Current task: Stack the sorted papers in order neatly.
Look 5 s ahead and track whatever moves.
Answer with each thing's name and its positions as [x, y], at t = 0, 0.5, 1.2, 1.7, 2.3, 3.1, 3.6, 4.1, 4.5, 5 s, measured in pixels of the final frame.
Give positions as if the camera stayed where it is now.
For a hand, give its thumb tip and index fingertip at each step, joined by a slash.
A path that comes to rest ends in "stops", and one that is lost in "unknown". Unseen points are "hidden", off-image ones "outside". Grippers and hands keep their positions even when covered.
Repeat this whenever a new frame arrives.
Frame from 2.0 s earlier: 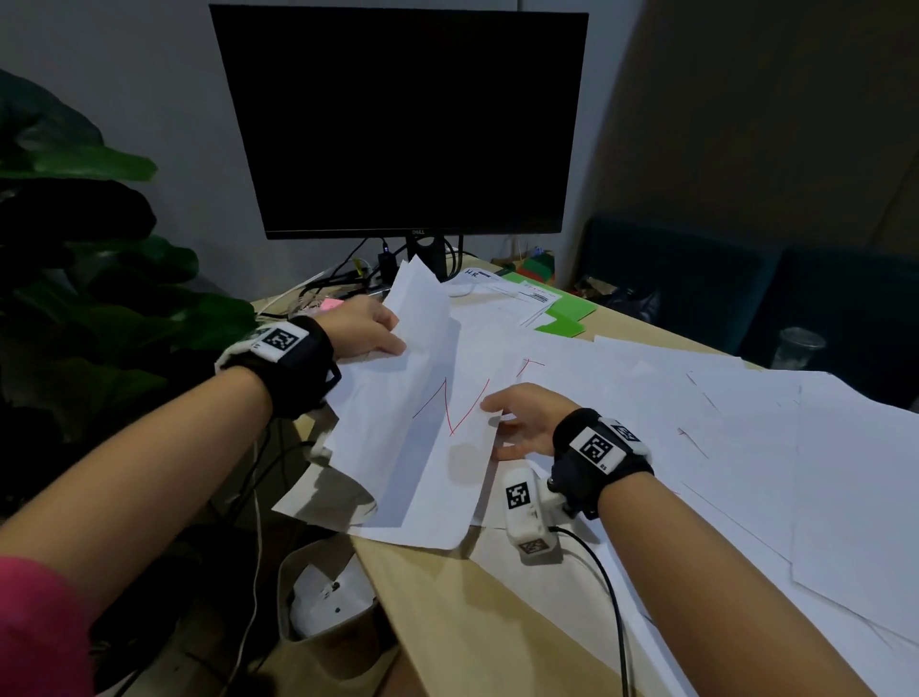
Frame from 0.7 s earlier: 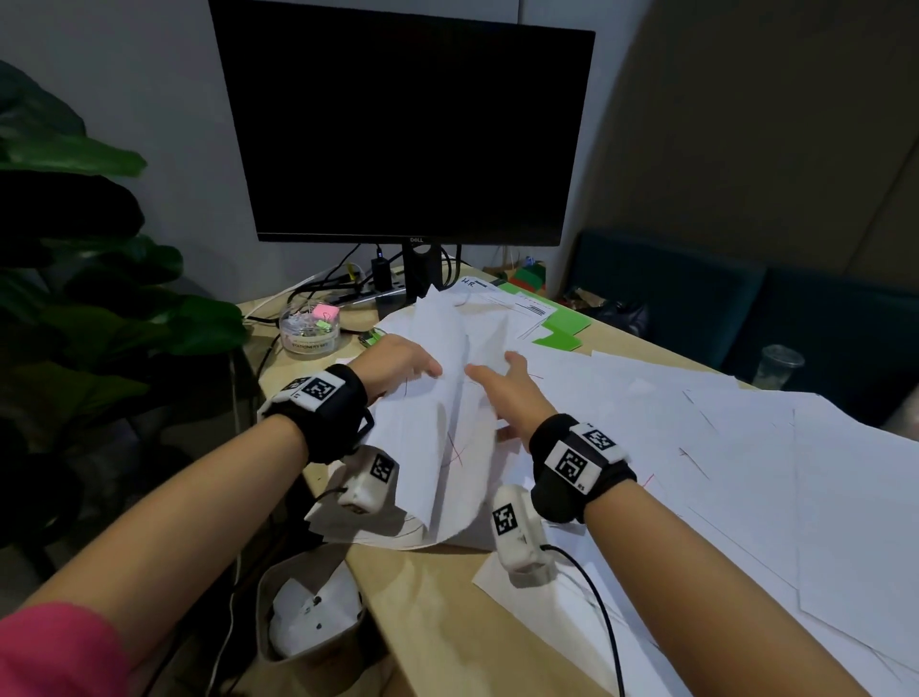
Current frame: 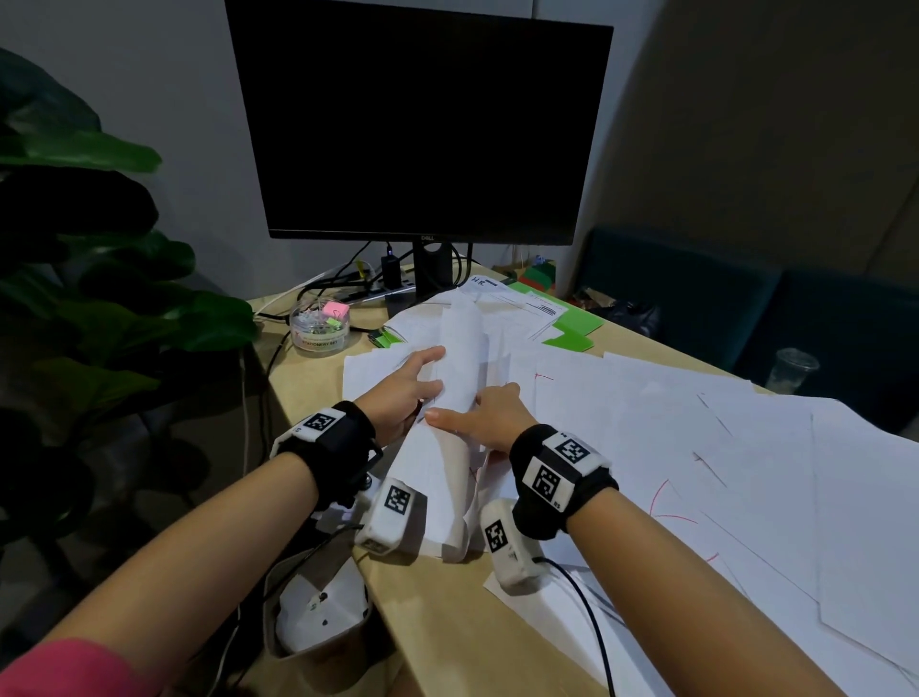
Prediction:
white sheet with red T: [549, 402] [549, 402] [549, 402] [549, 402] [549, 402] [546, 433] [532, 360] [592, 314] [571, 402] [554, 430]
left hand: [442, 385]/[447, 351] [452, 388]/[453, 350] [413, 373]/[436, 386] [422, 391]/[423, 333] [452, 420]/[445, 411] [463, 425]/[439, 423] [460, 424]/[439, 416] [453, 412]/[447, 405] [453, 396]/[443, 391] [462, 413]/[458, 408]
right hand: [426, 413]/[468, 409] [449, 407]/[469, 411] [514, 365]/[493, 395] [520, 411]/[529, 384] [543, 406]/[549, 408] [577, 425]/[591, 422] [597, 359]/[590, 359] [671, 328]/[666, 323] [621, 399]/[607, 394] [574, 421]/[570, 417]

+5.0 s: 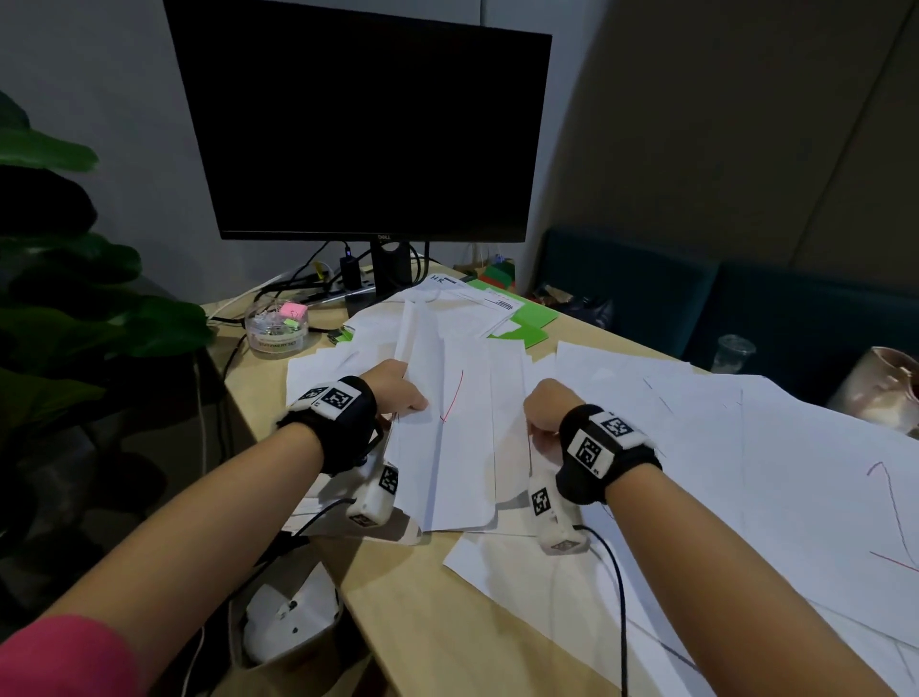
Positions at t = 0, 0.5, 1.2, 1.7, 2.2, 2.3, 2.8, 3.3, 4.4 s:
stack of white lettered sheets: [409, 424] [427, 428] [430, 428] [426, 429] [426, 430] [427, 431] [442, 421] [428, 419] [430, 414]
white sheet with red T: [510, 417] [507, 428] [507, 428] [507, 428] [505, 425] [500, 418] [472, 414] hidden hidden
left hand: [422, 405]/[418, 400] [435, 413]/[420, 393] [429, 417]/[423, 410] [435, 416]/[422, 408] [430, 419]/[424, 415] [429, 418]/[424, 410] [429, 402]/[435, 338] [457, 385]/[432, 400] [434, 342]/[416, 393]
right hand: [529, 408]/[526, 404] [582, 462]/[621, 462] [625, 408]/[638, 403] [575, 445]/[549, 414] [528, 412]/[533, 403] [521, 399]/[523, 393] [465, 405]/[468, 399] [406, 417]/[432, 415] [429, 411]/[457, 391]

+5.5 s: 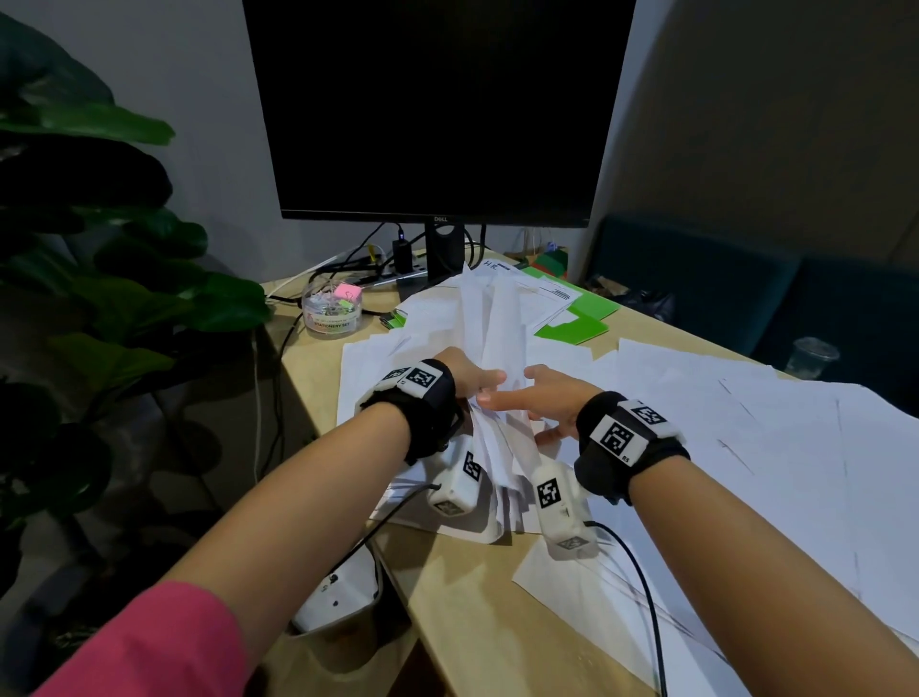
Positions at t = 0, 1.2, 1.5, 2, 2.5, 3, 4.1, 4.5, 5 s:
stack of white lettered sheets: [488, 402] [449, 413] [471, 409] [507, 415] [469, 409] [500, 416] [476, 412] [466, 409] [460, 412]
left hand: [506, 377]/[470, 382] [478, 392]/[455, 384] [487, 380]/[472, 365] [503, 315]/[500, 386] [457, 365]/[471, 360] [522, 359]/[493, 393] [513, 386]/[487, 383] [508, 396]/[474, 384] [502, 406]/[476, 385]
right hand: [479, 399]/[521, 381] [596, 431]/[577, 408] [580, 427]/[569, 404] [566, 354]/[558, 371] [576, 410]/[576, 407] [552, 389]/[565, 379] [556, 401]/[548, 388] [568, 376]/[566, 390] [555, 431]/[599, 415]

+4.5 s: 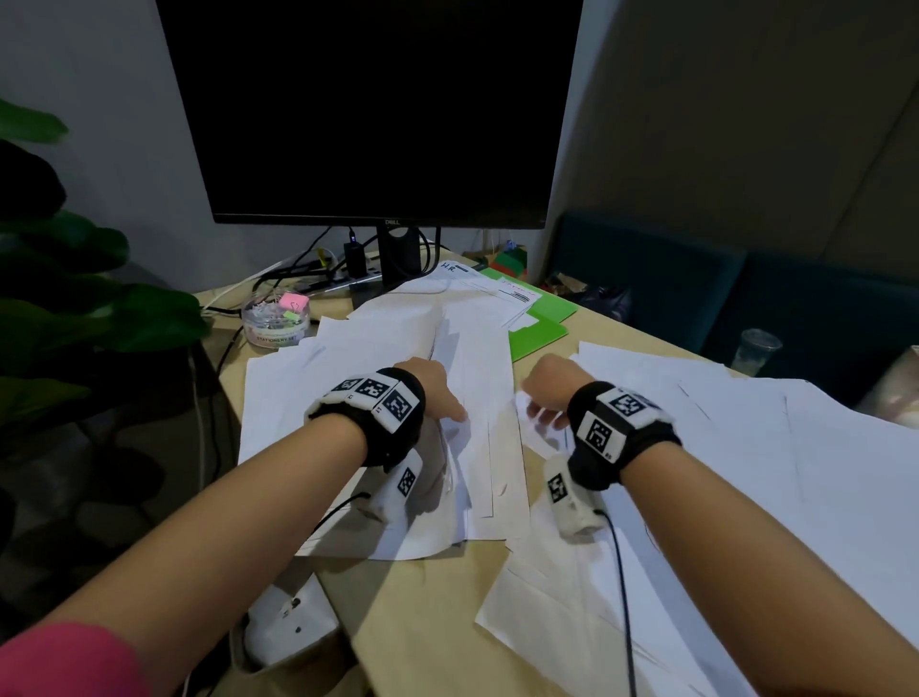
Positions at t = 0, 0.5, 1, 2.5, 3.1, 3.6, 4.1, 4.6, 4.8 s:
stack of white lettered sheets: [424, 428] [415, 432] [410, 433] [406, 436] [409, 440] [413, 440] [386, 447] stops
white sheet with red C: [546, 417] [544, 395] [574, 388] [553, 422] [603, 443] [605, 446] [617, 440] [597, 313] [544, 271]
left hand: [468, 412]/[432, 399] [462, 423]/[434, 402] [463, 422]/[427, 405] [438, 418]/[416, 413] [446, 421]/[421, 414] [446, 424]/[419, 414] [491, 436]/[467, 347] [478, 327]/[469, 254] [508, 252]/[514, 200]
right hand: [529, 387]/[527, 402] [518, 445]/[562, 424] [578, 407]/[587, 397] [595, 411]/[553, 402] [655, 422]/[663, 410] [632, 465]/[663, 455] [658, 413]/[675, 412] [645, 284]/[613, 272] [580, 233]/[555, 222]

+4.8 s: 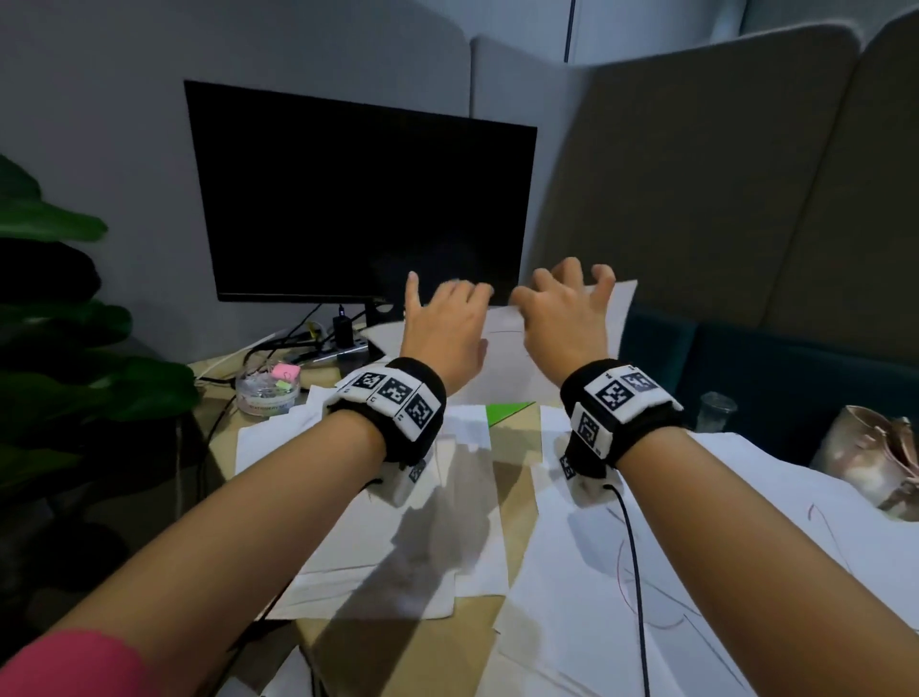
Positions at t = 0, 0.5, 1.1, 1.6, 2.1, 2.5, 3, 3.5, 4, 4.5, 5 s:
stack of white lettered sheets: [381, 503] [381, 503] [381, 503] [372, 496] [356, 497] [346, 493] [371, 491] [372, 490] [371, 494] [364, 481] [368, 476]
white sheet with red C: [505, 349] [463, 328] [535, 382] [544, 419] [530, 432] [527, 433] [531, 433] [531, 433] [533, 434] [550, 386] [473, 423]
left hand: [482, 328]/[486, 286] [402, 340]/[400, 339] [442, 484]/[399, 490] [438, 482]/[415, 484] [372, 435]/[370, 447] [349, 368]/[382, 325] [443, 483]/[429, 483] [441, 490]/[433, 486] [452, 478]/[447, 485] [379, 355]/[354, 364] [377, 311]/[363, 313]
right hand: [540, 313]/[520, 304] [516, 350]/[572, 336] [566, 428]/[561, 433] [588, 464]/[589, 465] [572, 460]/[574, 459] [563, 473]/[568, 475] [576, 463]/[575, 470] [581, 465]/[579, 476] [578, 473]/[583, 469] [581, 461]/[585, 462] [527, 429]/[522, 425]

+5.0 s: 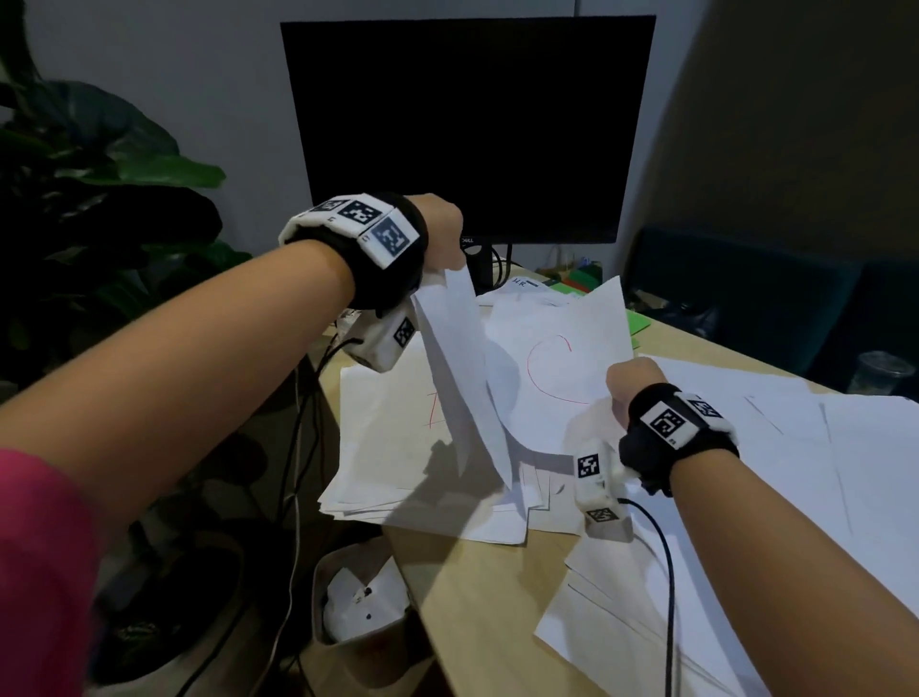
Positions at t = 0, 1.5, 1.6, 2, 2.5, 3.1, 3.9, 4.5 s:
stack of white lettered sheets: [438, 402] [508, 392] [507, 376] [466, 368] [441, 422] [420, 404] [432, 423] [428, 419]
white sheet with red C: [557, 368] [618, 271] [616, 238] [589, 223] [594, 386] hidden hidden hidden
white sheet with red J: hidden hidden hidden hidden hidden [498, 403] [566, 399] [598, 399]
left hand: [455, 243]/[438, 243] [609, 208]/[588, 201] [601, 165]/[586, 166] [557, 151]/[571, 150] [556, 380]/[552, 375] [434, 241]/[437, 222] [501, 406]/[501, 400] [491, 402]/[484, 404]
right hand: [618, 376]/[613, 374] [632, 302]/[628, 293] [636, 268]/[633, 257] [592, 248]/[582, 253] [630, 395]/[632, 388] [627, 392]/[620, 388] [561, 434]/[583, 439] [700, 396]/[751, 371]

